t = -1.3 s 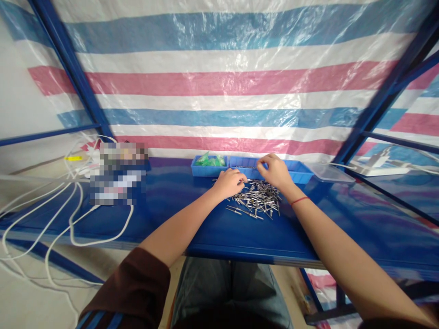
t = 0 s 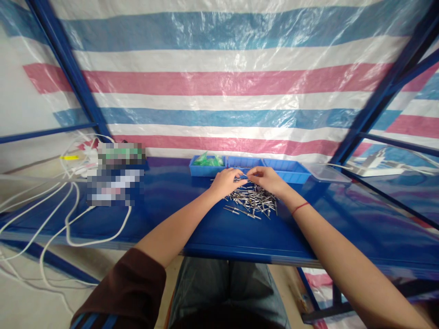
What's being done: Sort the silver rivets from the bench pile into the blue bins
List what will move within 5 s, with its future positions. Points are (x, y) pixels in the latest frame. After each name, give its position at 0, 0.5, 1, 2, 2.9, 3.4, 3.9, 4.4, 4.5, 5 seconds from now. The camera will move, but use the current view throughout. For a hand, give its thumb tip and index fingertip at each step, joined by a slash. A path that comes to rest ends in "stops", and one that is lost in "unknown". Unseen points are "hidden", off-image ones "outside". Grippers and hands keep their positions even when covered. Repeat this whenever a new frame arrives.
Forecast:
silver rivet: hidden hidden hidden hidden (238, 180) (242, 171) (241, 167) (249, 163) (255, 158) hidden
left hand: (246, 181)/(243, 176) (244, 170)/(246, 170) (244, 173)/(245, 173) (228, 180)/(231, 182) (233, 182)/(235, 182) (240, 172)/(240, 173) (239, 168)/(241, 170) (235, 171)/(241, 170) (231, 175)/(239, 175) (226, 176)/(235, 180)
right hand: (248, 178)/(246, 179) (245, 172)/(245, 175) (246, 170)/(249, 175) (239, 183)/(234, 188) (245, 180)/(244, 184) (242, 173)/(242, 175) (244, 169)/(246, 171) (252, 161)/(254, 163) (256, 159)/(257, 163) (267, 176)/(266, 180)

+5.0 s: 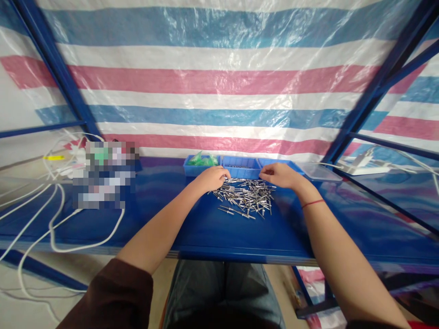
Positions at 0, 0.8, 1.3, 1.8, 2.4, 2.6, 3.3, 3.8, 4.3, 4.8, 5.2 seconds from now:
pile of silver rivets: (246, 196) (246, 196) (246, 196) (246, 196) (246, 196) (246, 196) (247, 199) (244, 191) (241, 178) (242, 173) (245, 173)
left hand: (221, 176)/(230, 180) (216, 172)/(223, 175) (217, 172)/(224, 176) (219, 173)/(224, 176) (219, 174)/(224, 178) (219, 174)/(224, 178) (233, 192)/(234, 192) (230, 184)/(233, 181) (226, 211)/(229, 189) (222, 201)/(232, 194) (218, 192)/(211, 198)
right hand: (262, 176)/(261, 179) (258, 191)/(254, 187) (269, 185)/(263, 181) (270, 179)/(265, 176) (268, 175)/(266, 172) (267, 174)/(267, 173) (249, 196)/(245, 195) (249, 187)/(246, 185) (260, 214)/(251, 186) (261, 202)/(250, 193) (258, 210)/(253, 190)

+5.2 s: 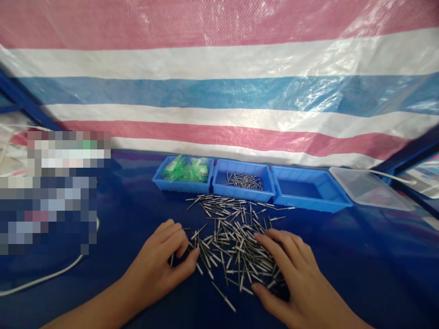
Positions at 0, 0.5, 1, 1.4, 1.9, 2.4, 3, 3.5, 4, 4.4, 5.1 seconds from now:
pile of silver rivets: (237, 239) (229, 253) outside hidden hidden hidden hidden hidden hidden hidden hidden
silver rivet: hidden hidden hidden hidden (216, 222) (215, 230) (214, 228) (300, 183) hidden hidden hidden
silver rivet: hidden hidden hidden hidden hidden hidden (114, 271) (137, 257) (159, 244) (216, 280) (210, 294)
left hand: (193, 246)/(177, 262) (186, 235)/(165, 255) (182, 227)/(188, 239) (200, 232)/(206, 236) (214, 229)/(218, 215) (211, 233)/(215, 223) (211, 227)/(215, 219) (151, 232)/(161, 218) (163, 228)/(168, 229) (227, 231)/(225, 225) (227, 248)/(230, 229)
right hand: (259, 280)/(254, 239) (262, 265)/(255, 255) (249, 290)/(247, 267) (219, 280)/(221, 279) (216, 230)/(217, 231) (217, 240)/(211, 231) (218, 244)/(218, 235) (300, 184)/(302, 176) (289, 201)/(284, 191) (231, 244)/(230, 221) (222, 256)/(221, 242)

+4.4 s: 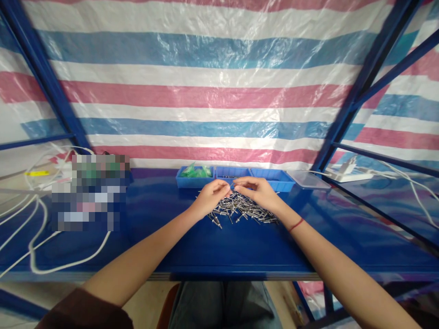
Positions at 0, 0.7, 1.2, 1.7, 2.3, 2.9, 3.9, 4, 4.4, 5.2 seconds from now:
silver rivet: (231, 189) (230, 188) (229, 188) (263, 169) hidden hidden hidden hidden hidden hidden
silver rivet: hidden hidden hidden hidden hidden (226, 190) (233, 176) (238, 173) (255, 176) hidden
left hand: (232, 186)/(230, 188) (233, 192)/(233, 191) (229, 190)/(227, 189) (220, 192)/(223, 194) (211, 199)/(208, 205) (226, 190)/(227, 196) (225, 191)/(223, 180) (225, 191)/(224, 181) (227, 218)/(228, 200) (232, 218)/(233, 199)
right hand: (235, 188)/(232, 184) (231, 190)/(230, 189) (232, 190)/(229, 190) (261, 170)/(260, 175) (237, 191)/(240, 198) (227, 192)/(225, 191) (237, 181)/(236, 186) (241, 178)/(241, 182) (258, 175)/(255, 180) (275, 193)/(268, 191)

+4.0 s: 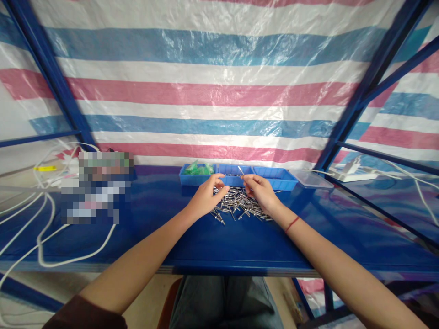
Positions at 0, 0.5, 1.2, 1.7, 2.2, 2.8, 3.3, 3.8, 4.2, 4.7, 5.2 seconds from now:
silver rivet: (241, 171) (258, 174) hidden hidden hidden hidden hidden hidden hidden hidden hidden
silver rivet: hidden hidden (269, 190) hidden hidden hidden (277, 194) hidden hidden hidden hidden
left hand: (228, 188)/(226, 179) (230, 215)/(230, 197) (234, 215)/(235, 197) (235, 210)/(227, 190) (235, 210)/(226, 189) (233, 209)/(223, 189) (233, 209)/(224, 189) (234, 209)/(225, 189) stops
right hand: (244, 176)/(243, 180) (261, 173)/(257, 178) (277, 191)/(270, 190) unknown

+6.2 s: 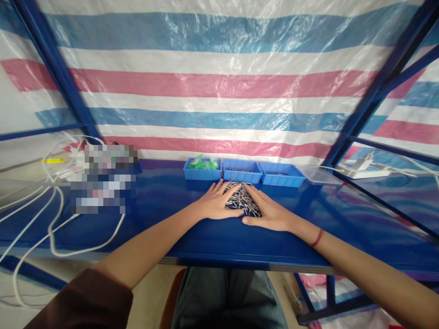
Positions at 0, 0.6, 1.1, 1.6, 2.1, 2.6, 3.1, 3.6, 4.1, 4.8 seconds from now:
pile of silver rivets: (241, 200) (240, 191) (237, 195) (240, 199) stops
silver rivet: hidden hidden hidden (235, 186) (234, 182) (235, 181) (237, 180) (256, 163) (279, 165) hidden
silver rivet: hidden hidden hidden (216, 218) (216, 218) (216, 218) (216, 218) (216, 218) (216, 218) (227, 183)
left hand: (243, 214)/(241, 185) (238, 196)/(239, 186) (234, 192)/(234, 187) (233, 189)/(233, 189) (232, 184)/(232, 183) (233, 181)/(232, 182) (236, 184)/(235, 183) (234, 185)/(234, 183) (212, 209)/(215, 205) (227, 186)/(226, 186)
right hand: (244, 221)/(243, 185) (235, 194)/(233, 187) (236, 183)/(233, 188) (239, 192)/(236, 191) (239, 186)/(237, 188) (237, 181)/(236, 181) (240, 181)/(238, 182) (258, 169)/(256, 174) (279, 166)/(278, 166) (239, 191)/(237, 190)

